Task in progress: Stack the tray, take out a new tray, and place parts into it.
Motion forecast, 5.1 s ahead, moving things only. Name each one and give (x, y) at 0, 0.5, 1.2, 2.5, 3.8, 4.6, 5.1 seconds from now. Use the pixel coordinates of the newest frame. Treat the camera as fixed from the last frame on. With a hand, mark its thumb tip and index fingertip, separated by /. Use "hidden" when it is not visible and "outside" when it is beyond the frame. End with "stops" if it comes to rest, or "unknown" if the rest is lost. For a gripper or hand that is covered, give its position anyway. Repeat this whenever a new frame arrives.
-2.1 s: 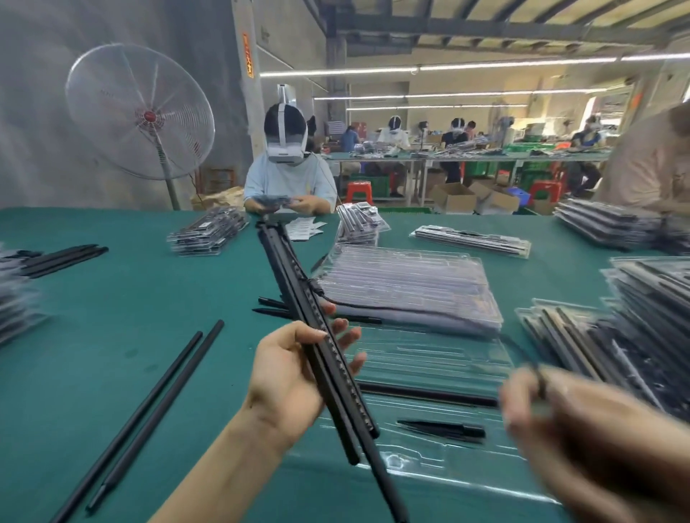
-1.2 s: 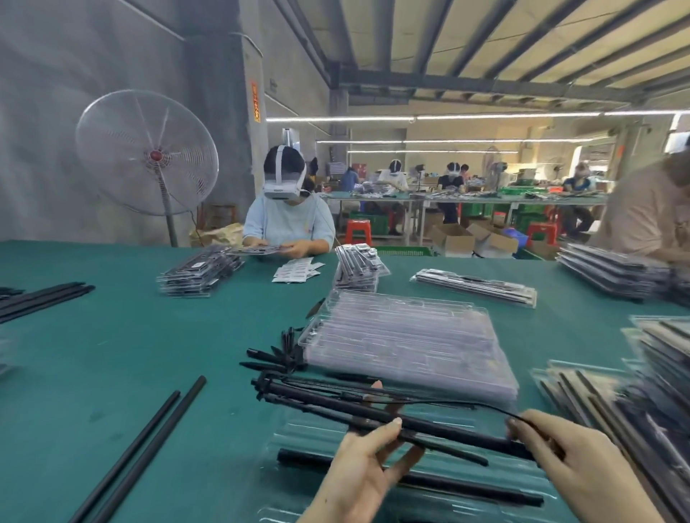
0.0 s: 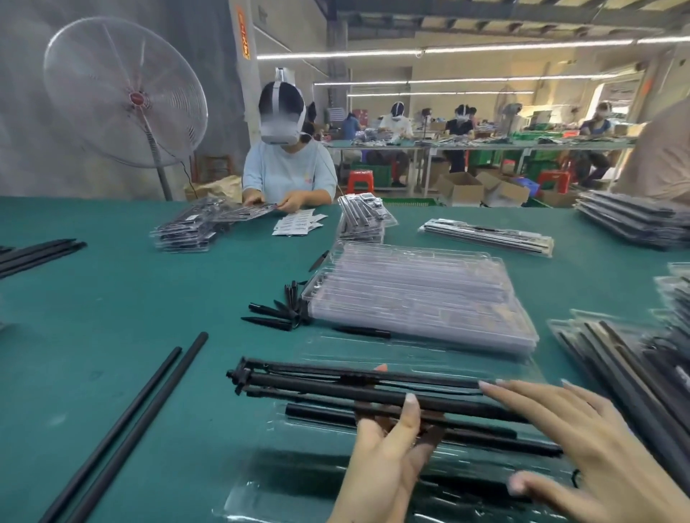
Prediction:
black folding LED lamp with USB cable: (377, 399) (435, 437) (409, 459) (447, 472) (438, 471) (416, 462) (417, 464)
left hand: (421, 404)/(414, 396) (340, 406)/(349, 412) (331, 428)/(345, 385) (361, 399)/(343, 409) (369, 484)/(366, 476) (343, 450)/(358, 422) (344, 448)/(360, 421)
right hand: (503, 449)/(483, 378) (502, 452)/(493, 439) (487, 486)/(451, 456) (515, 467)/(508, 441) (518, 497)/(519, 461) (518, 428)/(528, 443) (507, 439)/(518, 453)

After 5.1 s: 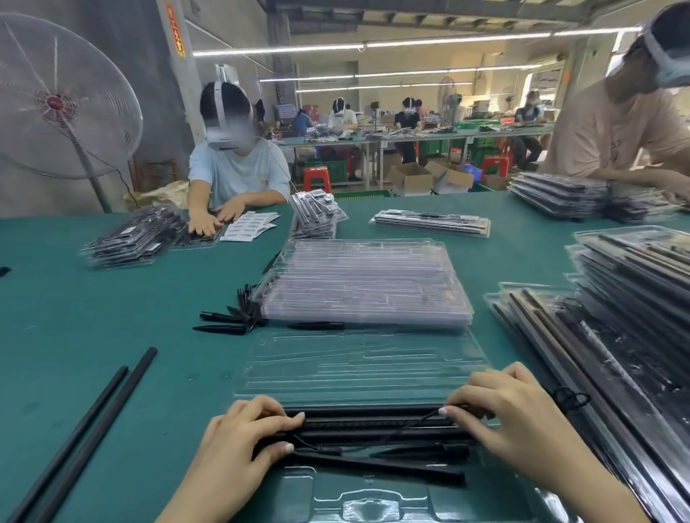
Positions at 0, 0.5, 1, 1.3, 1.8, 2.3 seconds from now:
left hand: (299, 438)/(312, 410) (286, 446)/(259, 379) (292, 436)/(308, 428) (295, 438)/(309, 447) (385, 441)/(393, 388) (371, 458)/(385, 405)
right hand: (442, 404)/(454, 415) (447, 391)/(455, 409) (467, 426)/(457, 425) (450, 447)/(463, 441) (439, 433)/(471, 438) (452, 417)/(460, 418)

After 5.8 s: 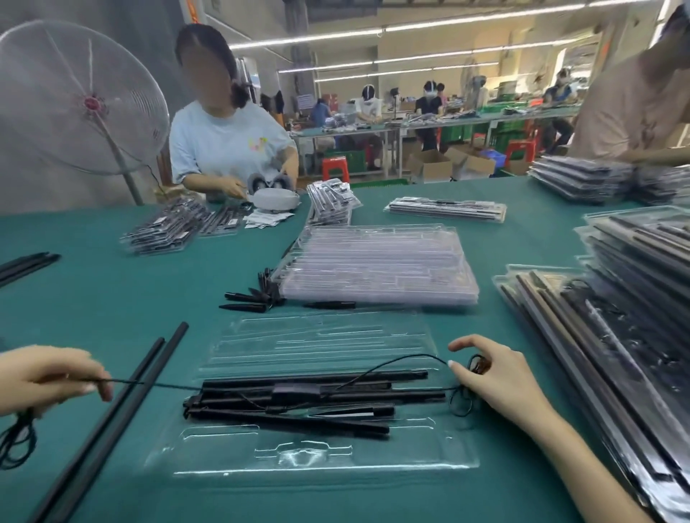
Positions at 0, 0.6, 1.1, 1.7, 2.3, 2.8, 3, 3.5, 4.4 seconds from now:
right hand: (451, 368)/(451, 359) (443, 380)/(437, 361) (443, 383)/(435, 368) (440, 381)/(432, 368) (443, 369)/(445, 362) (448, 374)/(449, 365) (448, 374)/(449, 368) (447, 376)/(451, 370) (450, 377)/(449, 374)

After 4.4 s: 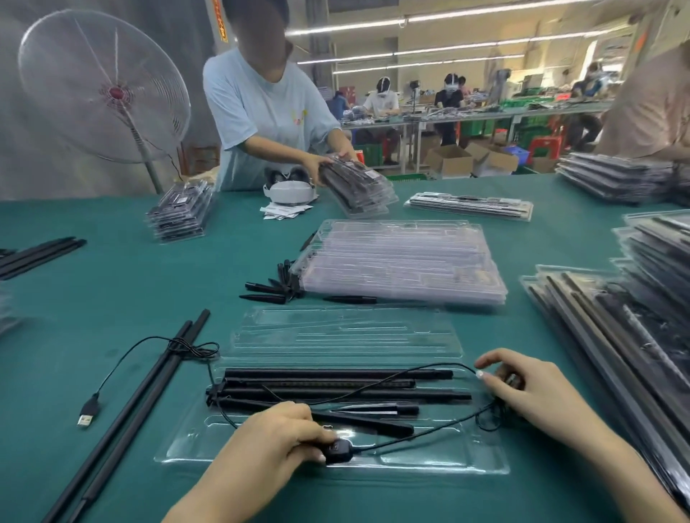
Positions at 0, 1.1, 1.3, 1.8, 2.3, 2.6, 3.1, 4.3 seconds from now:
left hand: (331, 445)/(346, 430) (306, 473)/(319, 454) (302, 468)/(320, 451) (307, 507)/(312, 481) (349, 391)/(356, 348) (361, 395)/(368, 356) (372, 402)/(394, 376) (380, 406)/(407, 396)
right hand: (477, 380)/(477, 376) (477, 379)/(476, 379) (478, 379)/(476, 380) (476, 380)/(475, 380) (479, 394)/(469, 355) (532, 403)/(476, 383) (501, 401)/(484, 357) (471, 377)/(449, 353)

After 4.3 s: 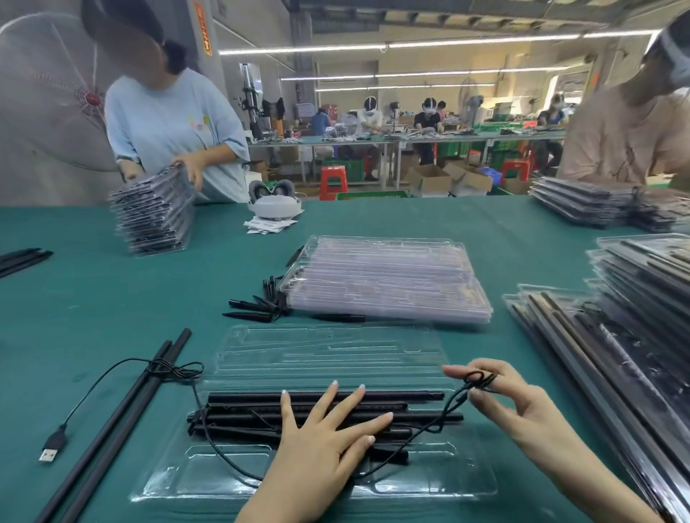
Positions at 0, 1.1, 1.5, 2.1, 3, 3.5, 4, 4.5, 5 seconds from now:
left hand: (373, 431)/(400, 420) (369, 430)/(392, 411) (383, 508)/(410, 463) (386, 423)/(412, 413) (400, 515)/(406, 489) outside/(391, 513) outside/(406, 522) (387, 521)/(403, 501) outside/(405, 478)
right hand: (465, 399)/(443, 375) (438, 381)/(421, 380) (429, 411)/(404, 386) (407, 469)/(406, 461) (421, 466)/(423, 471) (447, 507)/(421, 479) (430, 487)/(421, 486) (411, 470)/(433, 489) (407, 485)/(413, 457)

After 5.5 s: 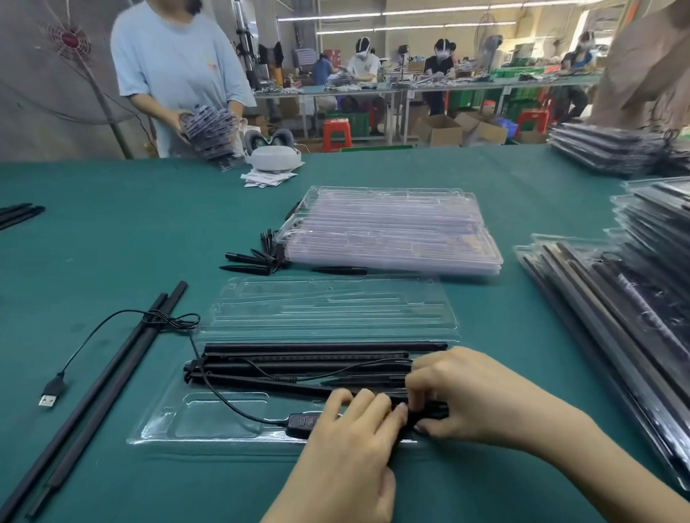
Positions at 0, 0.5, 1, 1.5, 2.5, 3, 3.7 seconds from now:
black folding LED lamp with USB cable: (315, 370) (313, 368) (315, 368) (321, 368) (285, 372) (292, 372) (292, 371)
left hand: (382, 480)/(400, 440) (381, 488)/(406, 445) (409, 431)/(419, 421) (237, 373)/(247, 359) (242, 368)/(243, 364) (242, 368)/(244, 365) (224, 389)/(251, 371)
right hand: (412, 419)/(410, 406) (420, 409)/(421, 418) (410, 393)/(395, 373) (415, 377)/(393, 355) (283, 365)/(293, 362) (276, 357)/(284, 349) (303, 377)/(265, 362)

